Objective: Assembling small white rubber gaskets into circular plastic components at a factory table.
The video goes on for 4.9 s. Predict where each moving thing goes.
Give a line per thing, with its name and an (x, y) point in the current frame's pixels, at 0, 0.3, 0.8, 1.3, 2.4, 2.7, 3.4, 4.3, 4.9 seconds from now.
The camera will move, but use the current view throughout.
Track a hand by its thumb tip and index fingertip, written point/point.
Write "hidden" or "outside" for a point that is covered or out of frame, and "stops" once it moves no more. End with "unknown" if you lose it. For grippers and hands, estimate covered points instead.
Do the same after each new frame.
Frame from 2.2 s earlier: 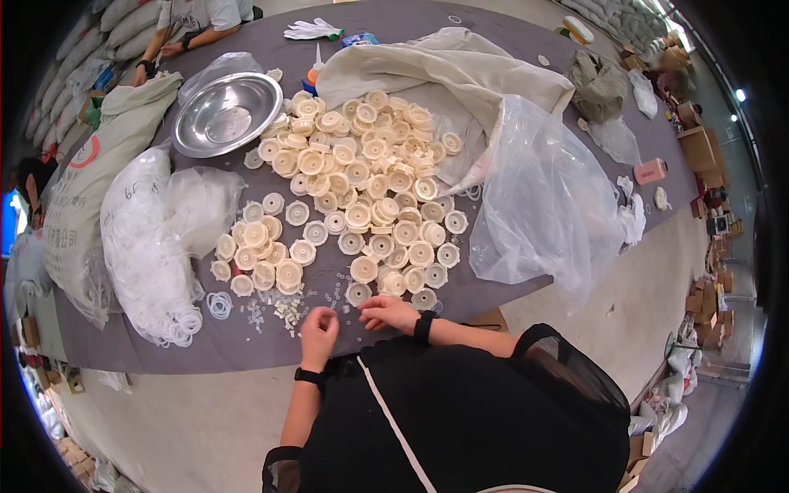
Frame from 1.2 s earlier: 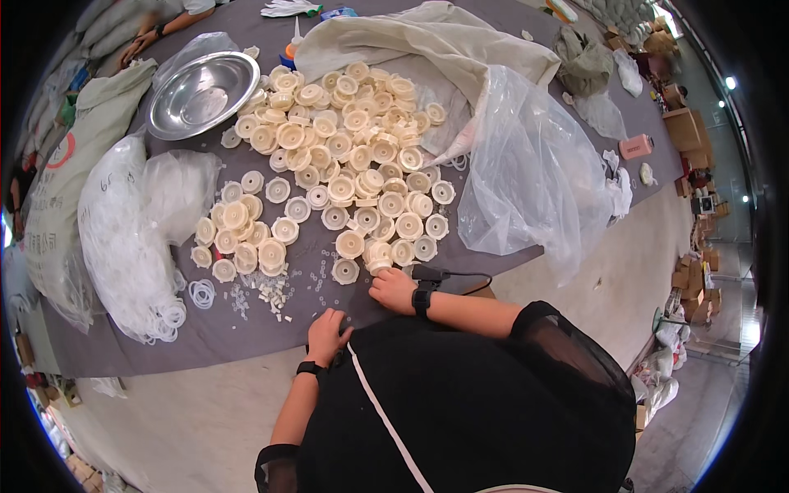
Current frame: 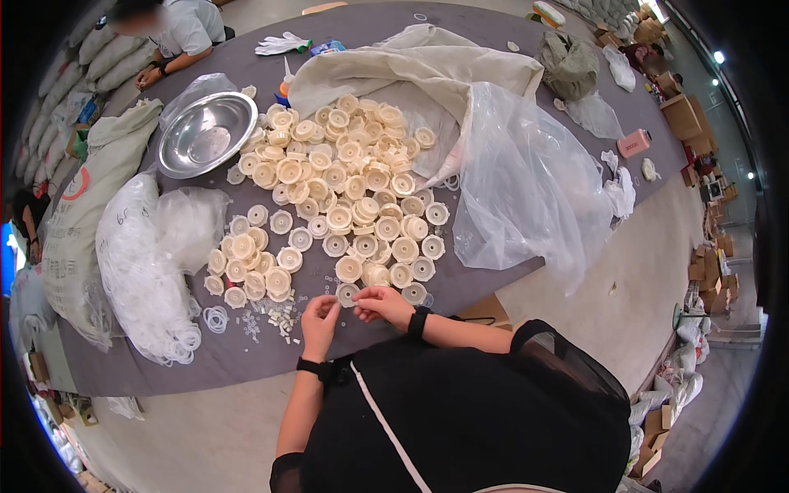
cream circular plastic component: (348, 295) (348, 295) (348, 295) (351, 292) (342, 316) (334, 320) stops
left hand: (338, 306)/(335, 300) (344, 319)/(344, 312) (355, 314)/(352, 300) (351, 293)/(340, 283) (337, 322)/(331, 321) (330, 324)/(323, 324) (336, 316)/(332, 316) (328, 319)/(321, 319) (329, 321)/(323, 320)
right hand: (361, 302)/(354, 300) (352, 307)/(346, 309) (364, 311)/(359, 310) (379, 297)/(373, 295) (345, 325)/(340, 321) (341, 327)/(336, 324) (346, 318)/(340, 315) stops

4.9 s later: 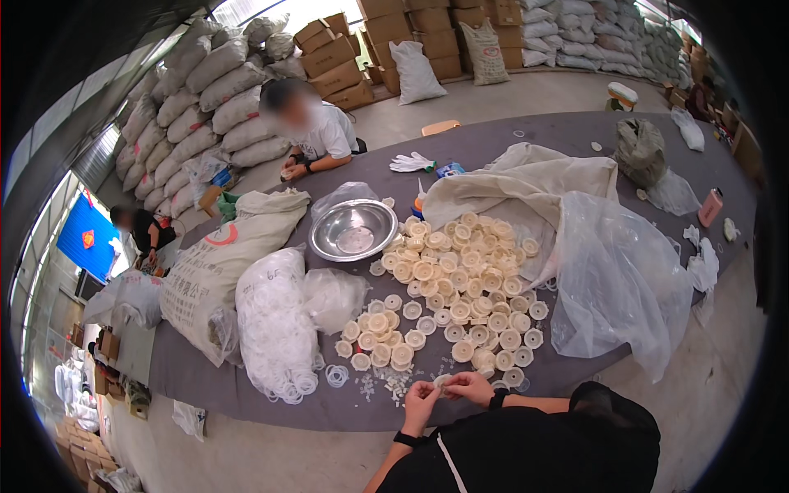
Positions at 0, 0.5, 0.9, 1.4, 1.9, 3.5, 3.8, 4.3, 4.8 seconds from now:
left hand: (438, 389)/(433, 388) (427, 380)/(423, 378) (427, 386)/(422, 384) (440, 389)/(436, 388) (438, 389)/(435, 387) (463, 375)/(460, 374) (473, 376)/(469, 375) (487, 365)/(483, 363) (526, 353)/(519, 353)
right hand: (449, 388)/(445, 385) (446, 375)/(440, 373) (439, 384)/(441, 377) (450, 387)/(448, 373) (449, 389)/(450, 378) (441, 391)/(438, 387) (448, 381)/(447, 375) (473, 364)/(472, 359) (532, 354)/(530, 351)

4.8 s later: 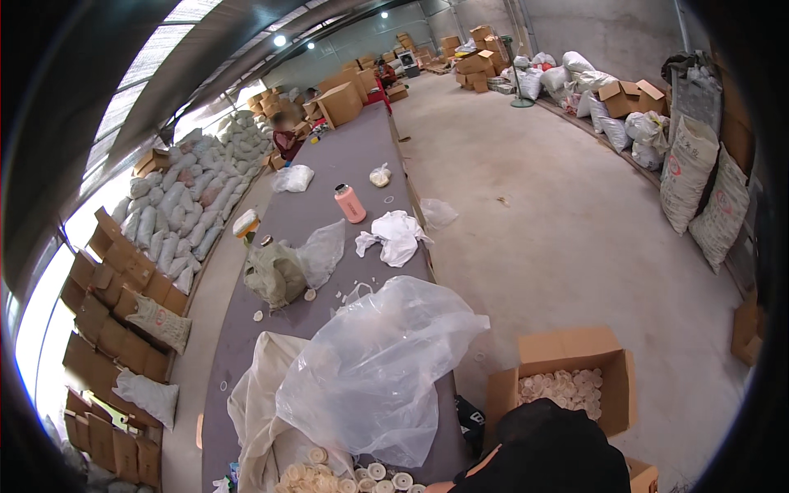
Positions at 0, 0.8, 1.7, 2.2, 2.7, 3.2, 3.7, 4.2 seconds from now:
right hand: (412, 489)/(411, 488) outside outside outside outside outside outside outside

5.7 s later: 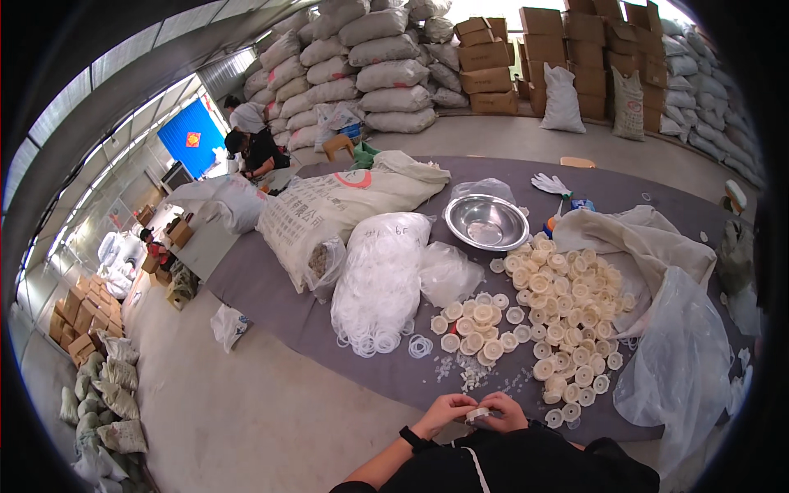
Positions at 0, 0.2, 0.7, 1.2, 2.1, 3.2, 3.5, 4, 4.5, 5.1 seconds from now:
cream circular plastic component: (478, 414) (484, 408) (503, 399) (498, 404) (498, 404) (494, 401) (496, 402) (496, 392) (505, 403) (491, 399)
left hand: (472, 407)/(477, 404) (477, 403)/(483, 400) (493, 395)/(499, 393) (489, 399)/(493, 399) (489, 400)/(491, 402) (486, 395)/(485, 399) (490, 397)/(489, 400) (485, 390)/(487, 392) (492, 408)/(504, 392) (489, 392)/(486, 393)
right hand: (481, 419)/(481, 408) (487, 414)/(488, 402) (502, 406)/(505, 396) (498, 411)/(501, 401) (497, 412)/(499, 402) (488, 408)/(493, 400) (492, 408)/(498, 400) (493, 400)/(497, 391) (506, 406)/(510, 400) (513, 416)/(518, 406)

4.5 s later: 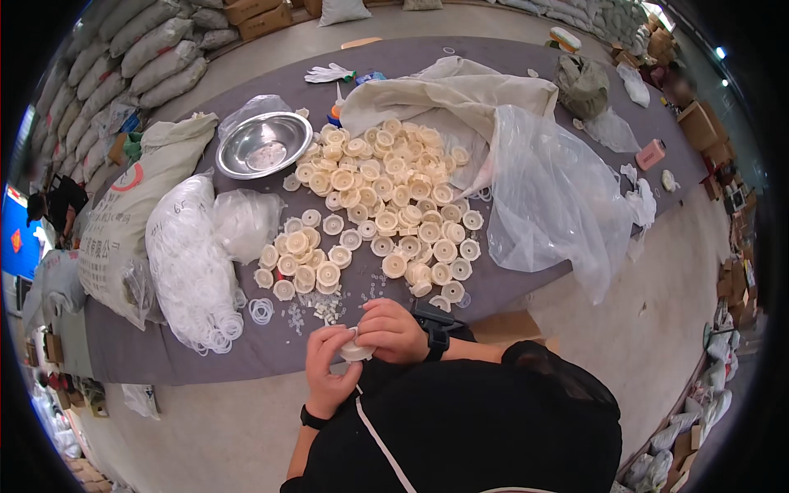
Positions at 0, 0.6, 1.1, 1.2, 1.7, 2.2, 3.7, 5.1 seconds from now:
cream circular plastic component: (356, 350) (356, 328) (334, 243) stops
left hand: (351, 355)/(349, 335) (351, 321)/(349, 322) (359, 287)/(353, 282) (362, 288)/(357, 281) (363, 283)/(360, 279) (394, 325)/(395, 312) (311, 310)/(307, 306) (381, 304)/(382, 302)
right hand: (365, 344)/(361, 341) (389, 335)/(388, 321) (429, 323)/(427, 317) (431, 320)/(430, 316) (420, 315)/(417, 313) (407, 311)/(405, 311) (405, 322)/(402, 324) (397, 307)/(397, 315)

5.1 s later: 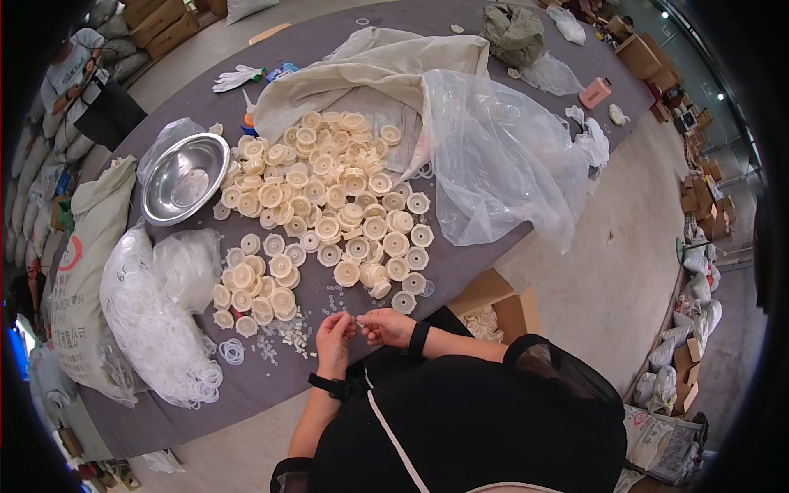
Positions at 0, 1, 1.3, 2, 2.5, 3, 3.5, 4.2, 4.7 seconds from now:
cream circular plastic component: hidden hidden hidden hidden hidden (310, 220) (326, 240) (350, 291) (335, 317)
small white rubber gasket: (355, 320) (364, 312) (362, 309) (368, 295) (373, 285) (410, 265) (405, 266) hidden hidden
left hand: (345, 317)/(345, 314) (359, 310)/(357, 304) (356, 305)/(354, 300) (360, 296)/(365, 294) (365, 285)/(370, 285) (319, 224)/(310, 225) (330, 246)/(321, 242) (340, 294)/(336, 293) (327, 326)/(322, 325)
right hand: (361, 317)/(363, 324) (368, 312)/(369, 316) (366, 311)/(365, 310) (379, 299)/(373, 298) (384, 289)/(375, 286) (417, 269)/(410, 267) (411, 269)/(405, 266) (363, 301)/(356, 297) (347, 327)/(341, 316)

